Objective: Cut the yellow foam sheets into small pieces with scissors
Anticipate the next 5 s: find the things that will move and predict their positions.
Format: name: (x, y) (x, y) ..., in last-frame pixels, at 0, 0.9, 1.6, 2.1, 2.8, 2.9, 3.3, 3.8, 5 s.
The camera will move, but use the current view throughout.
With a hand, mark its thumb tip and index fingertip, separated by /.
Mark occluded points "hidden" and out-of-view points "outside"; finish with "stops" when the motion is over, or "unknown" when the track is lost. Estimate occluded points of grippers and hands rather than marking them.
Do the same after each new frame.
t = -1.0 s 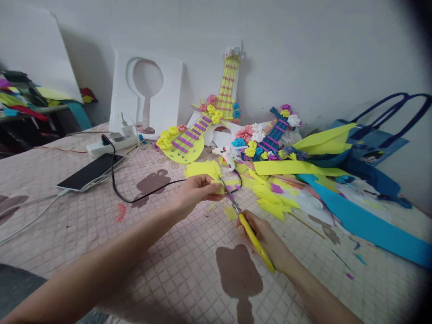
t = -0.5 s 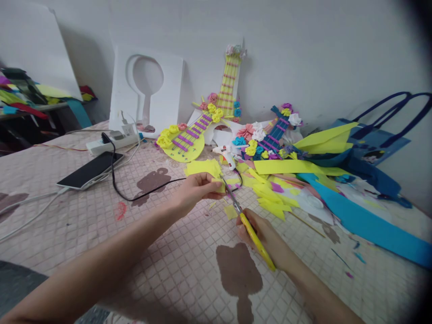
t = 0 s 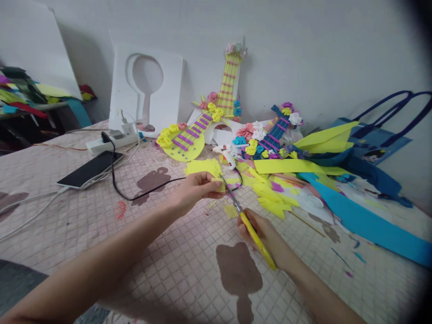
scissors with yellow and red handles: (242, 215) (243, 215) (244, 216) (244, 216) (246, 209) (251, 205) (259, 204) (247, 213) (246, 212)
small yellow foam piece: (219, 185) (218, 184) (217, 183) (218, 184) (222, 190) (226, 193) (236, 208) (221, 185) (220, 184)
left hand: (223, 183)/(216, 187) (221, 181)/(216, 183) (220, 181)/(214, 183) (220, 184)/(216, 186) (225, 188)/(219, 190) (229, 192)/(222, 194) (241, 208)/(234, 210) (224, 185)/(217, 186) (223, 184)/(216, 185)
right hand: (238, 228)/(244, 229) (237, 227)/(243, 228) (234, 228)/(243, 231) (241, 227)/(246, 229) (239, 220)/(242, 223) (239, 217)/(243, 219) (239, 213)/(244, 213) (240, 222)/(246, 228) (238, 221)/(246, 227)

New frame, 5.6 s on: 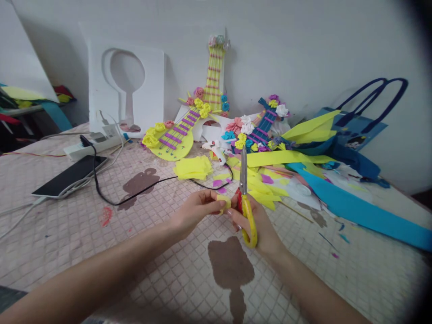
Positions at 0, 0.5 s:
scissors with yellow and red handles: (244, 198) (235, 206)
small yellow foam piece: (224, 203) (210, 181)
left hand: (227, 201)/(223, 205) (212, 181)/(205, 183)
right hand: (226, 208)/(233, 209) (227, 214)/(231, 221)

